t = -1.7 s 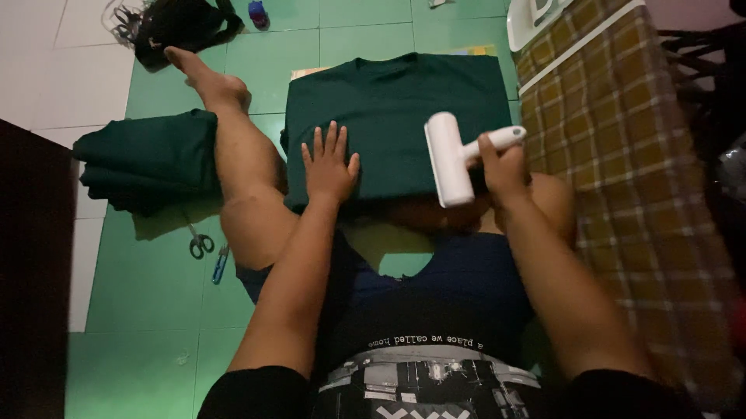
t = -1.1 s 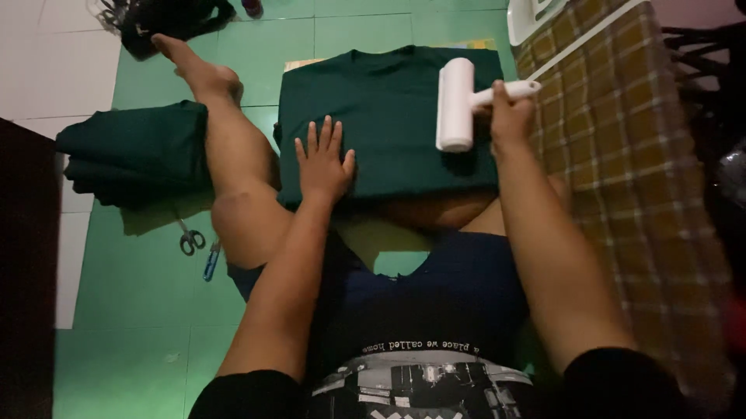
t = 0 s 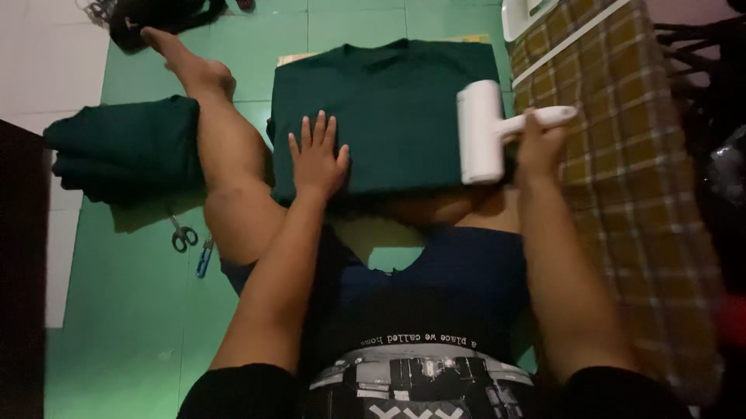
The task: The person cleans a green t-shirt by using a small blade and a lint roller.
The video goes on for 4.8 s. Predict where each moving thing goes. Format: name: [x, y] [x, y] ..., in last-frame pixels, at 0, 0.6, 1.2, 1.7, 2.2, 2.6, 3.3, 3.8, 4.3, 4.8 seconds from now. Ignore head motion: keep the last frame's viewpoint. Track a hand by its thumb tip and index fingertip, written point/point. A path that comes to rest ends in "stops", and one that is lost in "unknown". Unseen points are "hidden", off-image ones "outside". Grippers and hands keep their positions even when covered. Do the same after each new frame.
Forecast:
white lint roller: [485, 132] [513, 125] [343, 132] [327, 149] [328, 151] [350, 124] [325, 95] [287, 72] [326, 120] [371, 146]
left hand: [346, 147]/[332, 119] [345, 149]/[336, 123] [369, 155]/[376, 158] [326, 173]/[320, 169] [302, 150]/[293, 147] [322, 106]/[312, 104] [281, 77]/[276, 91] [242, 65]/[229, 72] [285, 106]/[281, 110] [326, 128]/[324, 128]
right hand: [522, 110]/[541, 115] [553, 111]/[554, 118] [380, 187]/[385, 166] [429, 138]/[440, 110] [434, 133]/[447, 104] stops

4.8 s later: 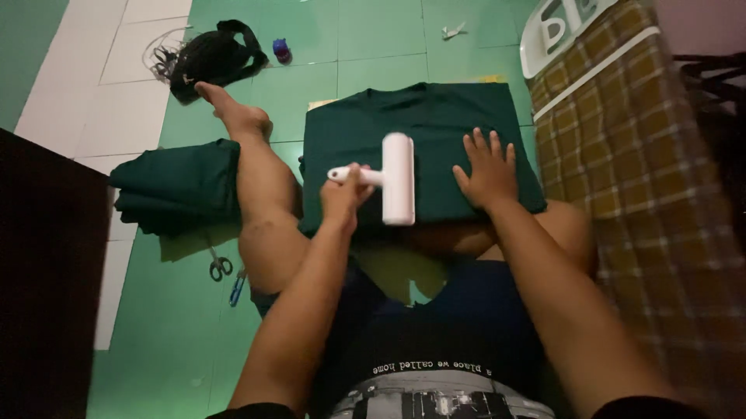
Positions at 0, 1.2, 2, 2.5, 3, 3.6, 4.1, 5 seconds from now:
white lint roller: [394, 179] [300, 182] [312, 147] [317, 160] [377, 173] [382, 176] [311, 177] [315, 184]
left hand: [351, 164]/[350, 163] [262, 185]/[261, 189] [278, 148]/[275, 150] [289, 152]/[274, 156] [338, 161]/[337, 163] [339, 165]/[340, 164] [273, 169]/[271, 171] [275, 174]/[273, 176]

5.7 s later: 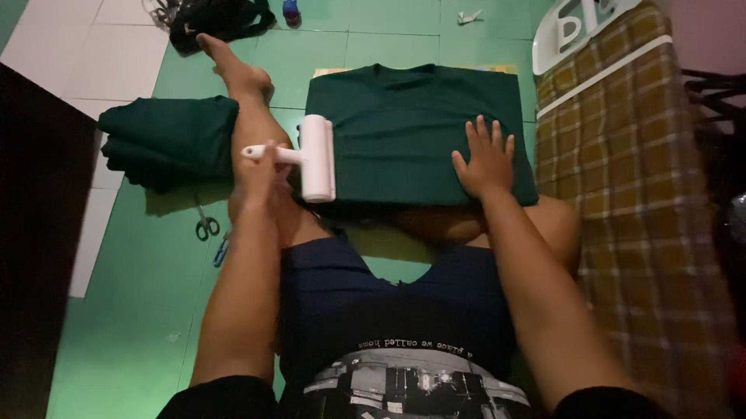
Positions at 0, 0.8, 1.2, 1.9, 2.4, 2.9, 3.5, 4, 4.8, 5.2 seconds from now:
white lint roller: [314, 158] [365, 119] [362, 98] [367, 144] [294, 134] [354, 154] [353, 142] [335, 141] [372, 153] [294, 153]
left hand: [276, 142]/[274, 145] [322, 100]/[325, 106] [320, 80]/[324, 86] [328, 129]/[326, 130] [248, 132]/[245, 137] [311, 139]/[310, 143] [312, 135]/[310, 134] [298, 133]/[296, 130] [334, 136]/[333, 136] [252, 144]/[250, 149]
right hand: [455, 153]/[469, 126] [459, 123]/[473, 95] [454, 98]/[466, 71] [436, 154]/[447, 126] [446, 155]/[460, 126] [468, 153]/[482, 124] stops

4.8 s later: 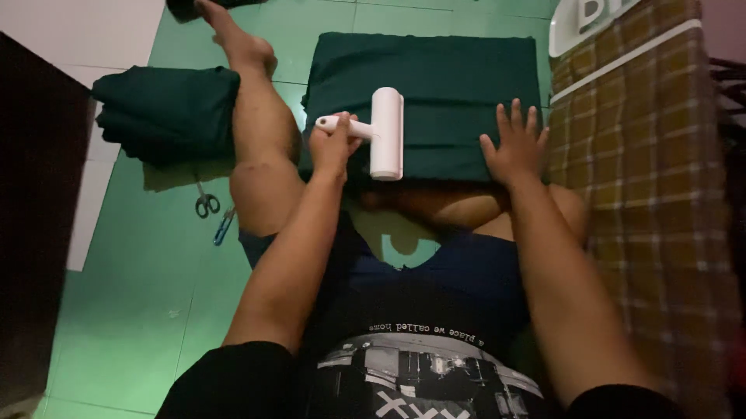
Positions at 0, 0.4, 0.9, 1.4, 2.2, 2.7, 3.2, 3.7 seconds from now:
white lint roller: [384, 134] [301, 130] [384, 140] [314, 136] [325, 129] [330, 117] [340, 126] [350, 131]
left hand: [344, 113]/[343, 114] [258, 120]/[256, 124] [343, 118]/[339, 119] [270, 118]/[268, 121] [282, 110]/[281, 113] [281, 104]/[279, 110] [298, 104]/[297, 107] [300, 115]/[301, 117]

